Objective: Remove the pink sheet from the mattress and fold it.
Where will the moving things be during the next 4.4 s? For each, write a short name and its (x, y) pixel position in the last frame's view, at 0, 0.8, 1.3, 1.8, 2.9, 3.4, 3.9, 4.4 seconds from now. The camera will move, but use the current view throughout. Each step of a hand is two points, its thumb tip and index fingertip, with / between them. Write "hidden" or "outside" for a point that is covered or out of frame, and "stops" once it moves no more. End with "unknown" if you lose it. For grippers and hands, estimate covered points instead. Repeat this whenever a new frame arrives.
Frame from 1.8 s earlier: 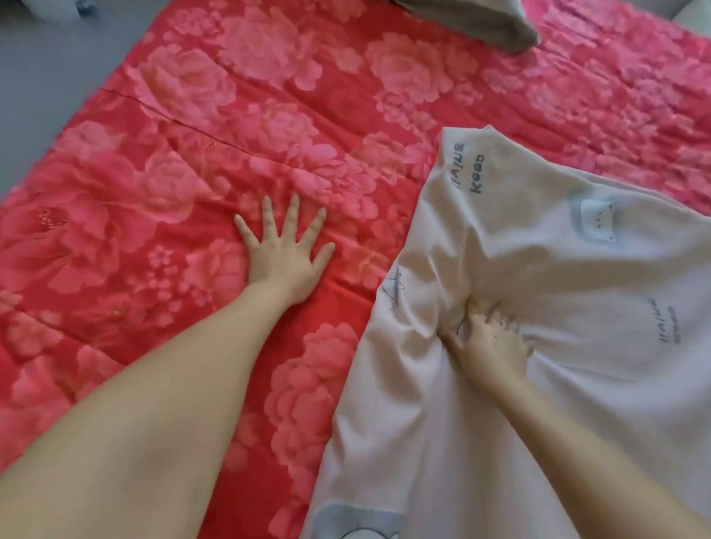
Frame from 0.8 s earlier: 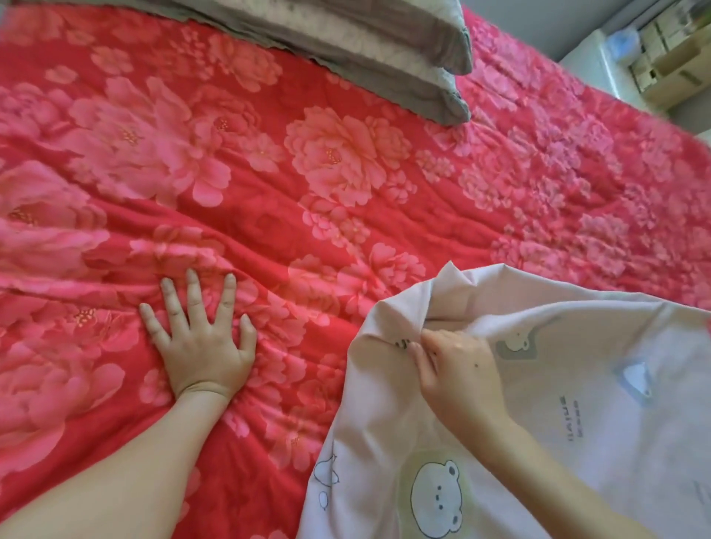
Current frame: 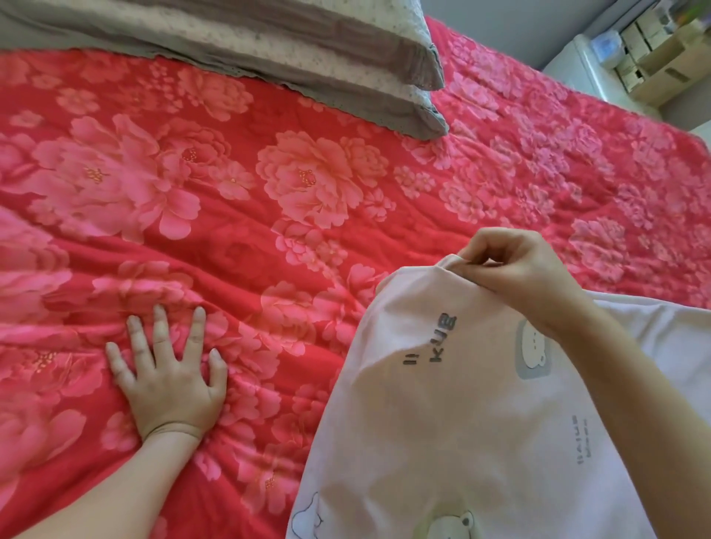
pink sheet with bear print: (511, 422) (521, 432) (430, 402) (402, 428) (407, 428) (386, 432) (455, 440) outside
left hand: (208, 345)/(190, 308) (208, 346)/(190, 309) (210, 346)/(191, 308) (210, 348)/(196, 308) (201, 343)/(195, 305) (198, 340)/(192, 309) (193, 341)/(187, 309) (192, 342)/(185, 303)
right hand: (440, 266)/(455, 270) (420, 288)/(396, 250) (298, 245)/(339, 270) (309, 282)/(306, 276) (392, 273)/(394, 278) (266, 270)/(278, 266) (259, 261)/(264, 263) (359, 485)/(376, 435)

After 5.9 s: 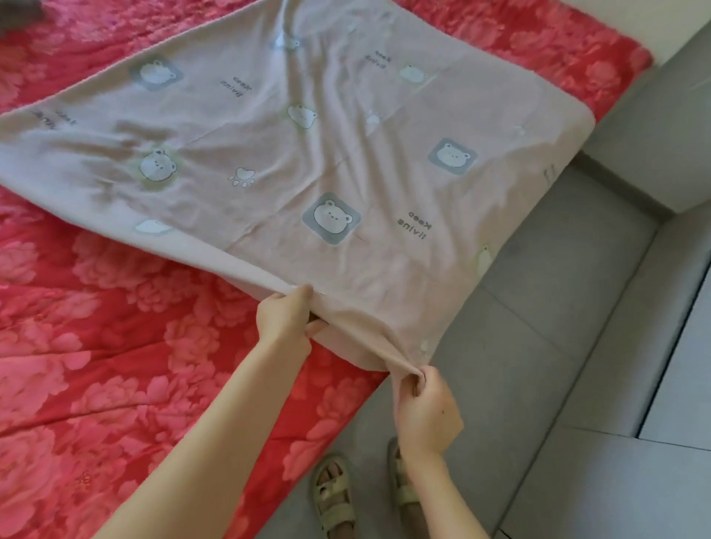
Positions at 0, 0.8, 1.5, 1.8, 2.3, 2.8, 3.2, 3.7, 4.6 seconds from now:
pink sheet with bear print: (328, 161) (490, 117) (542, 98) (517, 122) (498, 114) (475, 117) (482, 120) (527, 87) outside
left hand: (308, 291)/(307, 292) (378, 79)/(382, 80) (515, 14)/(504, 14) unknown
right hand: (409, 377)/(411, 377) (616, 223)/(612, 227) (657, 140)/(652, 144) (621, 152)/(616, 156) (583, 150)/(578, 138) (591, 154)/(586, 151) (618, 152)/(611, 156) (659, 115)/(660, 111) outside

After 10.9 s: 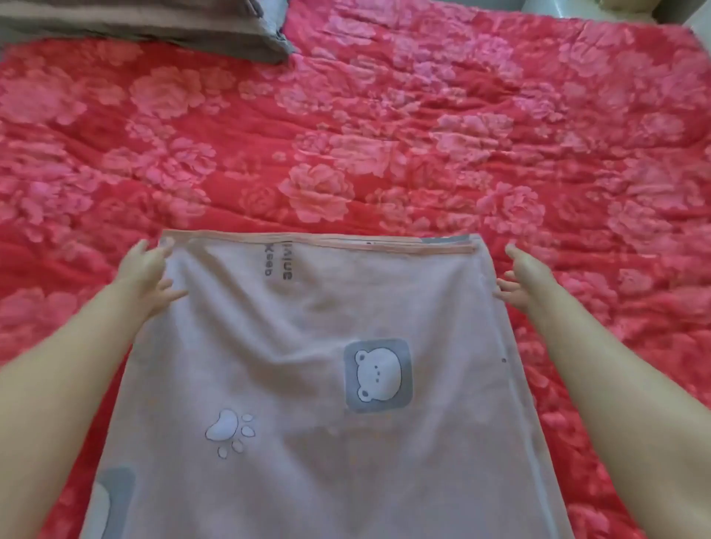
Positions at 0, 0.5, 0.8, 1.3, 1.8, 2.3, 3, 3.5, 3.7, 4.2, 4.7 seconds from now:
pink sheet with bear print: (328, 395) (335, 431) (333, 464) outside (342, 479) (318, 459) (199, 481) (194, 465) (209, 452) (213, 450) outside
left hand: (175, 238)/(153, 238) outside outside outside (105, 373)/(116, 372) (310, 423)/(300, 383) (127, 496)/(148, 485) (92, 482)/(74, 496) (90, 487)/(81, 501) (78, 424)/(104, 449) outside
right hand: (491, 244)/(505, 259) outside outside outside (564, 379)/(557, 375) (515, 474)/(538, 488) outside/(171, 494) (224, 470)/(252, 427) (224, 456)/(263, 405) (292, 415)/(332, 407) outside

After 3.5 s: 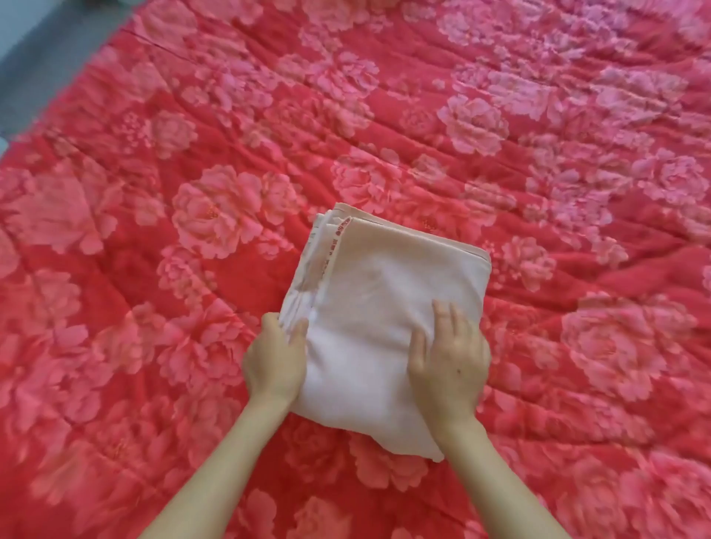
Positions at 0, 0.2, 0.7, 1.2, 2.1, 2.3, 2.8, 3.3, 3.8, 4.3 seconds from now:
pink sheet with bear print: (383, 322) (370, 327) (379, 323) (270, 471) hidden hidden outside outside outside outside
left hand: (299, 317)/(279, 326) (275, 328)/(263, 338) (280, 274)/(277, 306) outside unknown
right hand: (420, 327)/(435, 303) (385, 330)/(413, 301) (450, 310)/(470, 318) (401, 459)/(408, 455) unknown

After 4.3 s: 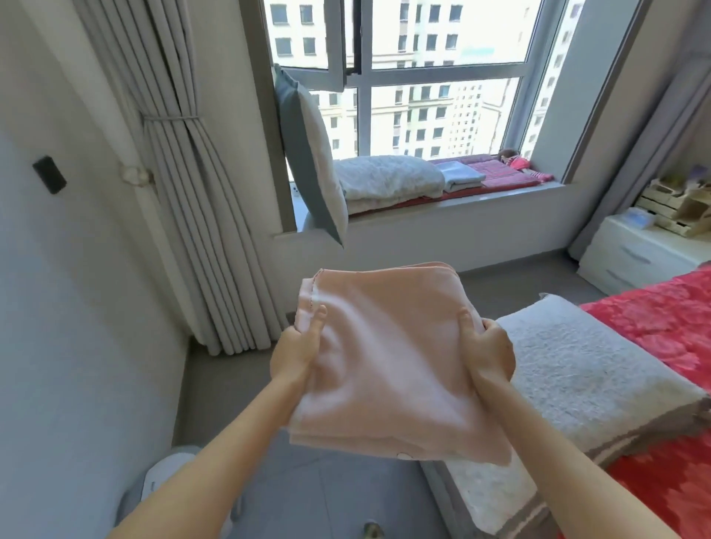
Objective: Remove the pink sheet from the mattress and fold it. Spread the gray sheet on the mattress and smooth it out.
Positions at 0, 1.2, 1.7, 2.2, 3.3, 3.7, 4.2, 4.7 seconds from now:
pink sheet with bear print: (394, 362) (422, 179) (476, 162) (509, 155) (508, 158) (508, 158) (508, 158) hidden
light gray sheet: (459, 174) (459, 174) (459, 174) (459, 174) (459, 174) (456, 162) (531, 136) (629, 171)
left hand: (321, 302)/(321, 336) (410, 154)/(405, 163) (463, 143)/(457, 147) (499, 139)/(493, 143) (454, 172)/(446, 175) (462, 161)/(454, 164) (526, 143)/(537, 139) (624, 178)/(624, 178)
right hand: (467, 308)/(470, 323) (463, 172)/(460, 186) (512, 157)/(508, 168) (537, 155)/(535, 161) (471, 175)/(474, 183) (471, 163)/(477, 162) (538, 141)/(546, 126) (651, 166)/(653, 156)

